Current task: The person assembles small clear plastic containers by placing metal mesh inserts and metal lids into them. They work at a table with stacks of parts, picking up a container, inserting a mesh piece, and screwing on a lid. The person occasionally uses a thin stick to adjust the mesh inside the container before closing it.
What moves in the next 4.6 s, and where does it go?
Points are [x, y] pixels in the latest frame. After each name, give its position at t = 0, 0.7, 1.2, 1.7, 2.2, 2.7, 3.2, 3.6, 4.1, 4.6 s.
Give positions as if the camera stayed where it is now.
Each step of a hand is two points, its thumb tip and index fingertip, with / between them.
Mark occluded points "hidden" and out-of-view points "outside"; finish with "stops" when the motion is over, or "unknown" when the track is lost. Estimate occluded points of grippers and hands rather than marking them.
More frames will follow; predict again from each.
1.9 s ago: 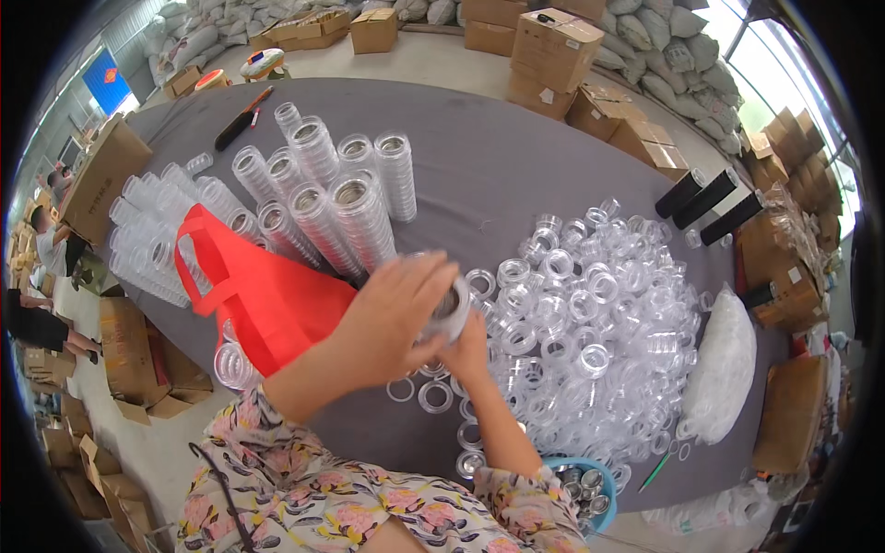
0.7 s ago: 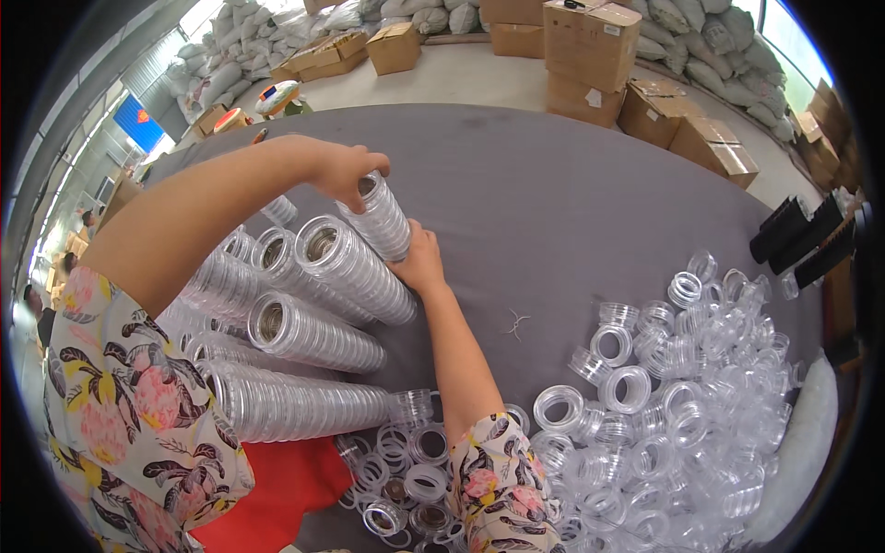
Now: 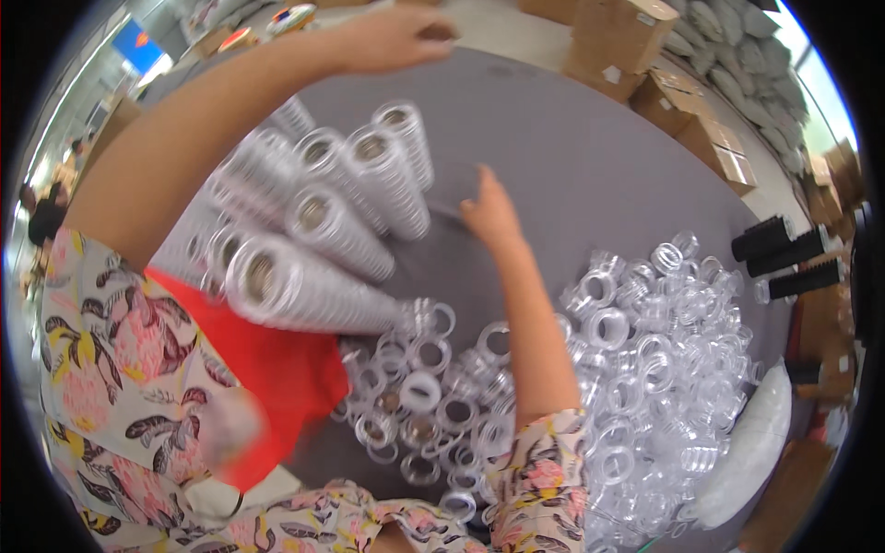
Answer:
red fabric bag: [270, 380] [270, 380] [224, 384] [174, 440] [163, 415] [163, 415] [191, 386] [181, 420] stops
stack of empty clear plastic lids: [201, 442] [201, 442] [201, 442] [201, 442] [213, 447] [214, 426] [230, 438] [223, 429] [219, 448] [220, 473]
right hand: [469, 201]/[483, 166] [321, 456]/[304, 407] [311, 438]/[296, 413] [222, 486]/[193, 473] [221, 452]/[213, 457] [205, 452]/[197, 455] [199, 394]/[203, 380] [283, 471]/[275, 457] [204, 454]/[177, 445] [210, 460]/[178, 452]

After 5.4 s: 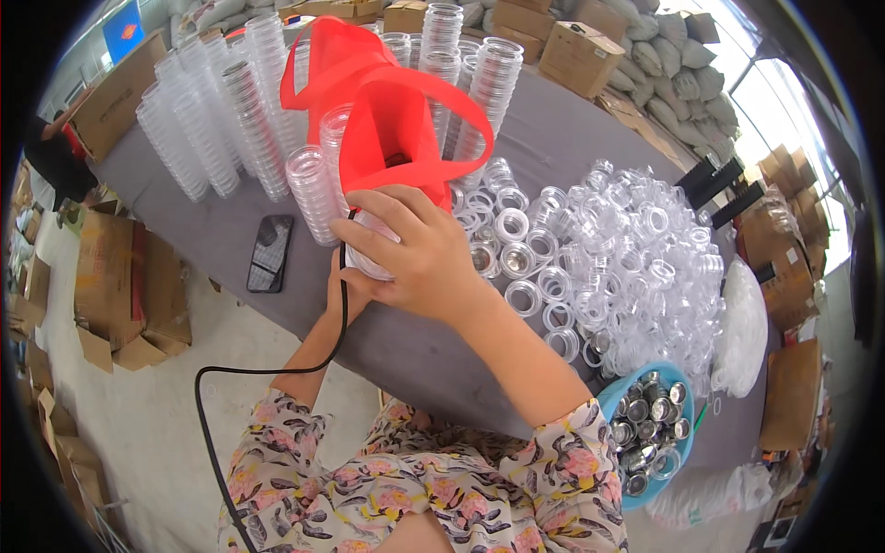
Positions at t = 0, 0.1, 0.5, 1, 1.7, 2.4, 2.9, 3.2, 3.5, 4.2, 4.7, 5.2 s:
stack of empty clear plastic lids: [371, 249] [381, 246] [506, 304] [541, 317] [552, 332] [552, 332] [552, 332] [552, 332] [552, 332] [540, 334] [537, 325] [548, 351]
metal mesh insert: hidden hidden hidden hidden hidden hidden [607, 320] [583, 300] [576, 302] [574, 291] [431, 322] [447, 336]
metal mesh insert: hidden hidden hidden hidden hidden [621, 443] [642, 422] [595, 382] [596, 345] [584, 275] [583, 279] [565, 287]
clear plastic ring lid: hidden hidden hidden hidden [588, 306] [588, 306] [588, 306] [588, 306] [588, 306] [579, 298] [434, 325] [450, 339]
clear plastic ring lid: hidden hidden hidden hidden hidden hidden hidden hidden hidden hidden [543, 287] [564, 297]
left hand: [391, 285]/[368, 245] [402, 304]/[380, 260] [490, 357]/[478, 310] [561, 354]/[528, 262] [569, 454]/[601, 435] [606, 427]/[612, 423] [573, 352]/[592, 350] [558, 315]/[560, 302] [548, 327]/[562, 308] [553, 318]/[558, 307] [433, 335]/[433, 329] [530, 333]/[553, 276]
right hand: [359, 271]/[341, 227] [369, 271]/[354, 221] [510, 296]/[516, 249] [543, 315]/[554, 240] [600, 447]/[614, 424] [612, 443]/[618, 436] [633, 435]/[644, 429] [589, 396]/[603, 391] [588, 361]/[599, 355] [508, 338]/[577, 284] [521, 334]/[581, 282] [573, 313]/[579, 307]

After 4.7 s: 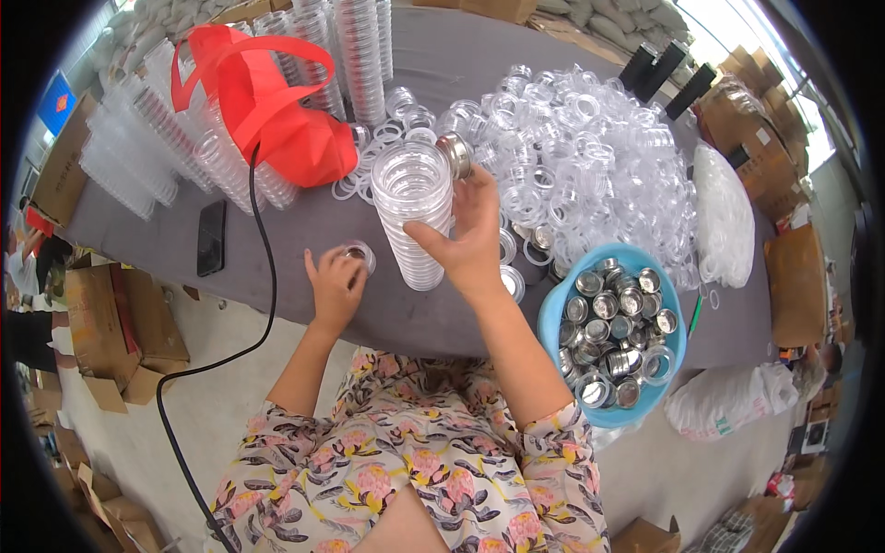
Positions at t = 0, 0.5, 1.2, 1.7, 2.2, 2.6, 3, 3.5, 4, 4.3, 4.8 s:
stack of empty clear plastic lids: [413, 214] [403, 228] [421, 240] [415, 217] stops
metal mesh insert: [454, 155] [401, 156] [423, 170] [349, 248] [354, 257] stops
clear plastic ring lid: [411, 174] [405, 167] [424, 177] [350, 249] [355, 258] stops
left hand: [362, 269]/[360, 262] [383, 215]/[371, 145] [405, 203]/[412, 190] [353, 264]/[354, 252] [426, 347]/[433, 334] [554, 327]/[556, 325] [551, 328]/[554, 325] [554, 318]/[554, 316] [583, 323]/[590, 316] [594, 319]/[603, 305] [624, 331]/[628, 323]
right hand: [399, 228]/[458, 161] [428, 183]/[423, 171] [386, 237]/[441, 149] [386, 233]/[431, 151] [580, 314]/[588, 292] [572, 354]/[582, 331] [576, 348]/[585, 324] [577, 350]/[594, 332] [565, 352]/[573, 349] [598, 332]/[599, 339] [634, 331]/[627, 323]

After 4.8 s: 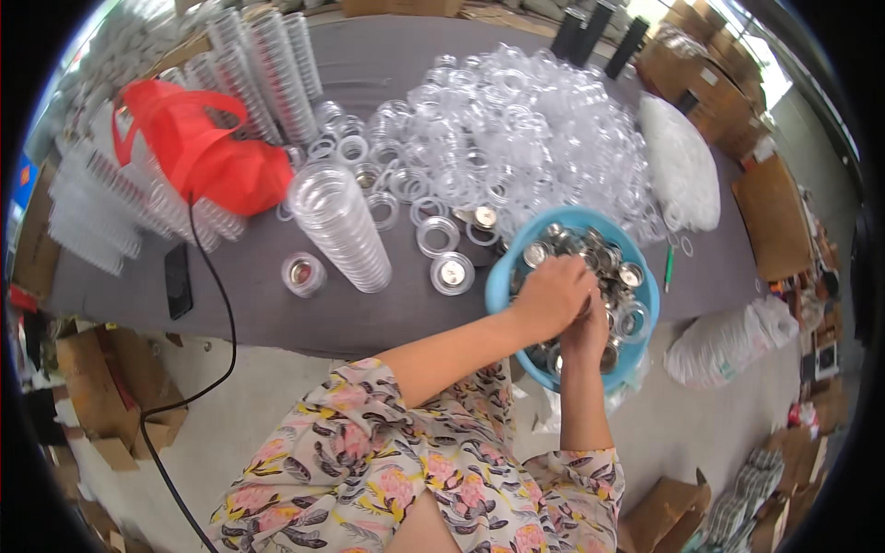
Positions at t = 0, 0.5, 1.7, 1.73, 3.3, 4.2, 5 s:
stack of empty clear plastic lids: [340, 225] [340, 225] [340, 225] [340, 225] [343, 232] [357, 243] [357, 243]
metal mesh insert: [547, 285] [533, 272] [253, 208] [257, 220] hidden hidden hidden
metal mesh insert: hidden [571, 255] [389, 152] [380, 151] [293, 266] [291, 267] hidden
clear plastic ring lid: [324, 195] [324, 195] [253, 212] [258, 222] hidden hidden hidden
clear plastic ring lid: hidden hidden [331, 202] [331, 202] [297, 268] [292, 268] hidden
left hand: [582, 292]/[585, 283] [502, 311]/[522, 297] [247, 224]/[253, 211] [254, 233]/[259, 221] [299, 279]/[297, 262] [522, 319]/[524, 316] [318, 242]/[323, 213]
right hand: [596, 290]/[588, 284] [586, 265]/[579, 261] [385, 175]/[392, 174] [378, 177]/[385, 174] [330, 266]/[377, 180] [578, 327]/[581, 313] [586, 329]/[603, 295]

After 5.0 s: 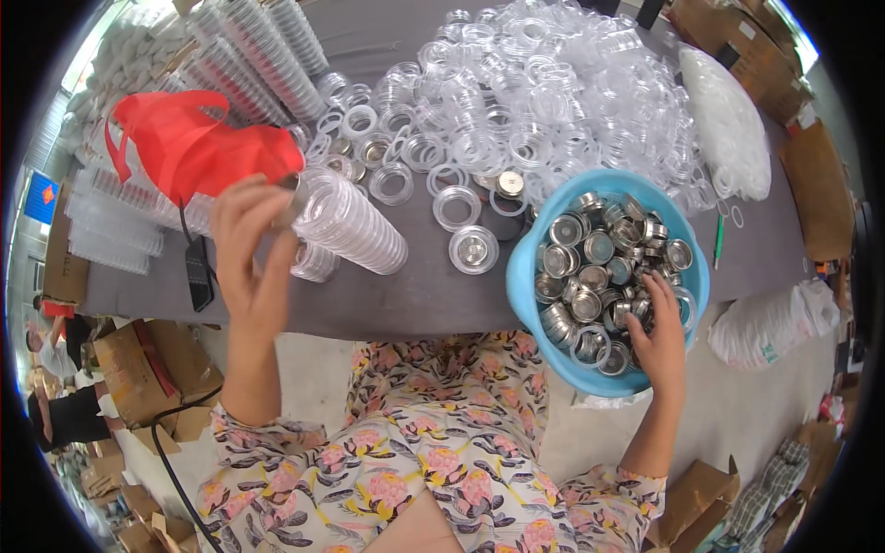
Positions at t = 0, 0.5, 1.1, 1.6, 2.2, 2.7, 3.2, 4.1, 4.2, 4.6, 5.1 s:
stack of empty clear plastic lids: [351, 221] [351, 221] [351, 221] [345, 238] [334, 228] [327, 222] [335, 235] [345, 224] [345, 219] [357, 238] [357, 238]
metal mesh insert: [293, 200] [321, 206] [322, 206] [327, 198] [306, 199] [245, 213] [283, 248] hidden hidden hidden hidden
metal mesh insert: hidden [651, 316] [407, 183] [356, 151] [353, 156] [348, 156] [323, 211] [282, 236] [289, 239] [282, 244] [282, 244]
clear plastic ring lid: [318, 202] [318, 202] [318, 202] [318, 203] [305, 199] [245, 216] [284, 249] hidden hidden hidden hidden
clear plastic ring lid: hidden hidden hidden hidden hidden [325, 214] [323, 210] [283, 238] [290, 240] [283, 244] [283, 244]
left hand: [299, 236]/[299, 204] [316, 246]/[327, 220] [312, 248]/[323, 231] [330, 236]/[332, 217] [304, 229]/[306, 212] [233, 232]/[236, 221] [293, 259]/[280, 236] [284, 257]/[284, 245] [293, 266]/[291, 252] [448, 336]/[463, 319] [544, 293]/[546, 292]
right hand: [628, 317]/[649, 278] [642, 318]/[651, 310] [417, 200]/[416, 196] [366, 163]/[366, 160] [363, 170]/[362, 165] [350, 175]/[358, 164] [352, 212]/[338, 213] [337, 259]/[356, 183] [338, 256]/[360, 180] [549, 302]/[558, 281] [563, 309]/[574, 281]

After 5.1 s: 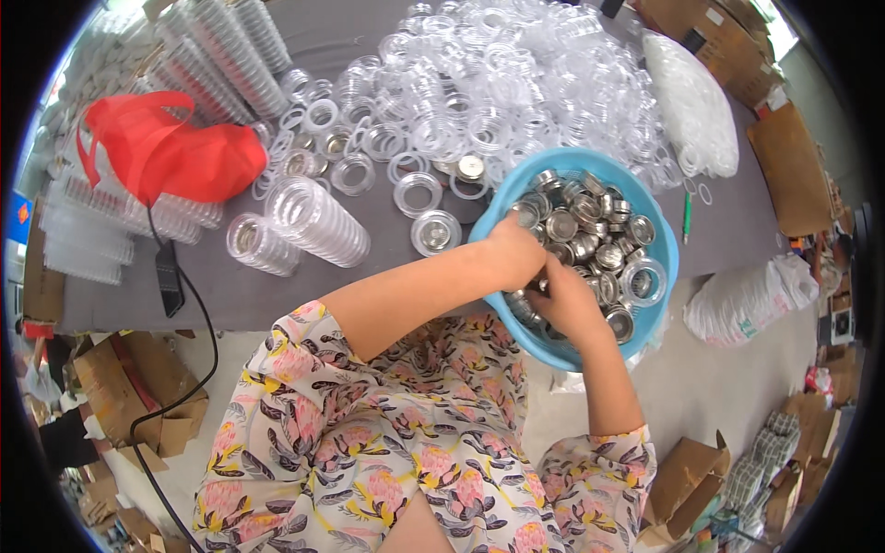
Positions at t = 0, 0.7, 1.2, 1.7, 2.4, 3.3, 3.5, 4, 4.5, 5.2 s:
metal mesh insert: hidden [289, 186] [298, 205] [294, 211] [292, 209] [239, 231] [235, 236] [235, 236] [235, 236] hidden
metal mesh insert: hidden [541, 220] [348, 175] [341, 182] [339, 185] [344, 175] [346, 167] [304, 213] [300, 207] [237, 229]
clear plastic ring lid: [293, 206] [298, 206] [302, 206] [297, 214] [293, 211] [241, 233] [234, 235] [234, 235] [234, 235] hidden
clear plastic ring lid: hidden hidden hidden hidden hidden [309, 216] [300, 213] [308, 213] [302, 211] [239, 229]
left hand: [511, 274]/[512, 274] [298, 220]/[290, 209] [301, 245]/[302, 223] [284, 222]/[293, 188] [284, 232]/[285, 197] [250, 259]/[246, 238] [253, 247]/[244, 221] [291, 234]/[297, 215] [298, 242]/[303, 224] [259, 263]/[253, 241]
right hand: [531, 289]/[540, 261] [542, 259]/[527, 236] [310, 253]/[336, 185] [309, 258]/[329, 194] [305, 261]/[325, 196] [304, 253]/[331, 188] [329, 239]/[338, 193] [316, 254]/[328, 187] [305, 258]/[318, 189] [373, 291]/[383, 235]

